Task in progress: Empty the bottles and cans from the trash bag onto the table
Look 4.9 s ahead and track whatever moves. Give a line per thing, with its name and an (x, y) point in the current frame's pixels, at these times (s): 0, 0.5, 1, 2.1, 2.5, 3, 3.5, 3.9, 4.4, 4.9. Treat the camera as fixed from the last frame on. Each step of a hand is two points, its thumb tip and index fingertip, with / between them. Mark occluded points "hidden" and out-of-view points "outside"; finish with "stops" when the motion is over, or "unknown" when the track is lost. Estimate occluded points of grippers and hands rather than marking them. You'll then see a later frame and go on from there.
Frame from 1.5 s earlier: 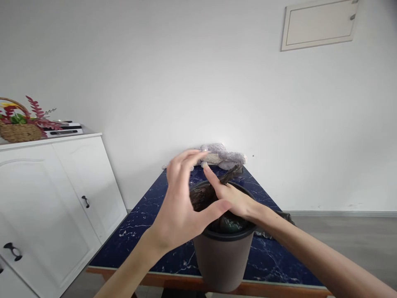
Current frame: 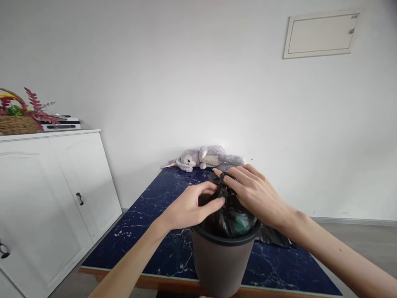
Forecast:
gray plastic trash bin: (222, 255) (222, 255) (222, 255) (222, 255) (222, 255) (222, 255) (222, 255) (209, 233) (180, 214) (179, 214)
filled black trash bag: (228, 214) (223, 215) (223, 215) (221, 222) (218, 217) (236, 198) (247, 187) (253, 180) (245, 189) (249, 197)
left hand: (221, 196)/(220, 194) (220, 182)/(219, 182) (207, 184)/(197, 193) (167, 190)/(180, 196) (161, 207)/(164, 215) (162, 212)/(164, 221) (178, 228)/(178, 206) (197, 246)/(194, 235) (179, 215)/(178, 208) (179, 213)/(179, 209)
right hand: (238, 183)/(221, 182) (224, 194)/(214, 188) (241, 208)/(221, 198) (225, 213)/(218, 202) (225, 197)/(226, 200) unknown

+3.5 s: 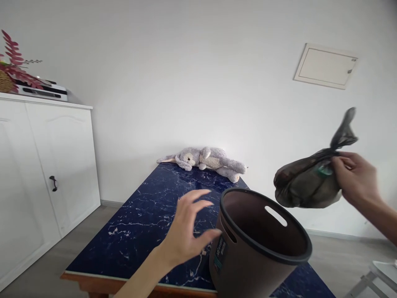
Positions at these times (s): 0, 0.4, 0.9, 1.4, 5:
gray plastic trash bin: (256, 251) (243, 239) (206, 215) (206, 215) (228, 207)
filled black trash bag: (267, 194) (268, 187) (250, 195) (254, 204) (254, 204)
empty black bin liner: (299, 248) (299, 248) (299, 248) (299, 248) outside
left hand: (215, 231)/(210, 206) (248, 255)/(244, 241) (213, 217)/(213, 209) (211, 214)/(212, 209) (268, 274)/(236, 236)

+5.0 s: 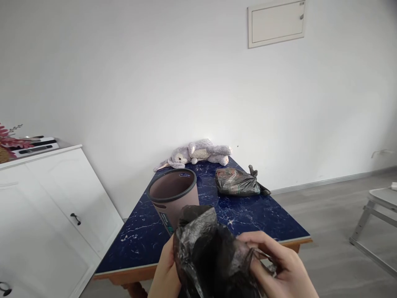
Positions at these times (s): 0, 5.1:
gray plastic trash bin: (174, 199) (191, 240)
left hand: (193, 234)/(190, 216) (203, 270)/(216, 243)

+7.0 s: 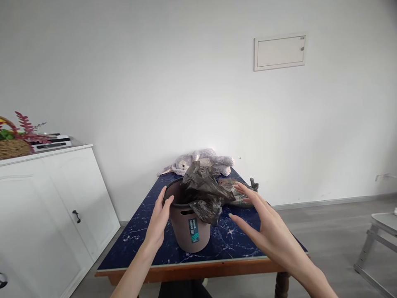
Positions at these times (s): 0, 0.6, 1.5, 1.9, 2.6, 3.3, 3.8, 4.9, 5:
gray plastic trash bin: (190, 219) (195, 229) (195, 229) (195, 229) (195, 229) (205, 228) (251, 222) (264, 217) (264, 217)
empty black bin liner: (205, 191) (200, 187) (191, 207) (195, 209) (197, 208) (206, 208) (257, 205) (267, 204) (267, 204)
left hand: (173, 193)/(166, 186) (181, 197)/(189, 179) (158, 215)/(165, 204) (176, 181)/(173, 183) (175, 186)/(175, 186) (199, 253)/(188, 213) (178, 244)/(178, 233) (177, 234)/(175, 222) (176, 236)/(175, 223)
right hand: (235, 215)/(237, 184) (208, 209)/(208, 214) (210, 238)/(206, 231) (208, 195)/(205, 183) (221, 181)/(214, 182) (209, 216)/(215, 213) (262, 208)/(257, 201) (209, 239)/(210, 226) (209, 239)/(210, 226)

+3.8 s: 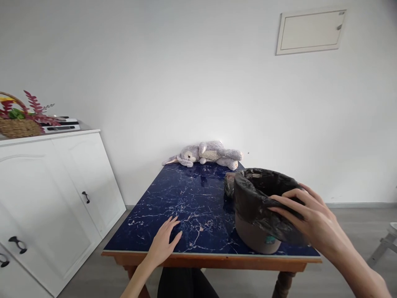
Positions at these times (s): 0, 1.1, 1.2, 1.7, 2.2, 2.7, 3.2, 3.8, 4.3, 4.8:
gray plastic trash bin: (262, 219) (268, 212) stops
left hand: (181, 232)/(181, 222) (179, 223)/(178, 211) stops
right hand: (277, 206)/(271, 198) (212, 231)/(213, 218) (212, 230)/(213, 218) (214, 229)/(218, 217) (215, 230)/(219, 217) (215, 230)/(218, 218) (216, 230)/(218, 218) (216, 228)/(218, 218) (215, 199)/(216, 193) (220, 196)/(223, 190)

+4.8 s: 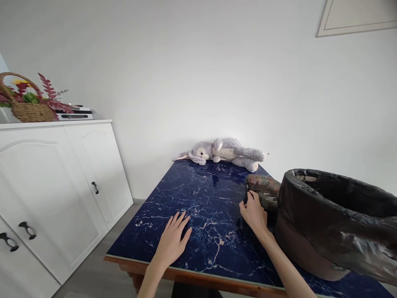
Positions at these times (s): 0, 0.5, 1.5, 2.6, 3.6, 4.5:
filled black trash bag: (264, 192) (226, 204) (197, 206) (198, 197) stops
left hand: (191, 231)/(191, 217) (191, 231)/(189, 215) (182, 220)/(172, 208) (204, 210)/(209, 208) (189, 198)/(191, 199) (195, 202)/(196, 199)
right hand: (243, 201)/(245, 193) (202, 212)/(199, 195) (224, 212)/(220, 213) (216, 219)/(215, 211) (220, 214)/(221, 219) (216, 219)/(220, 233)

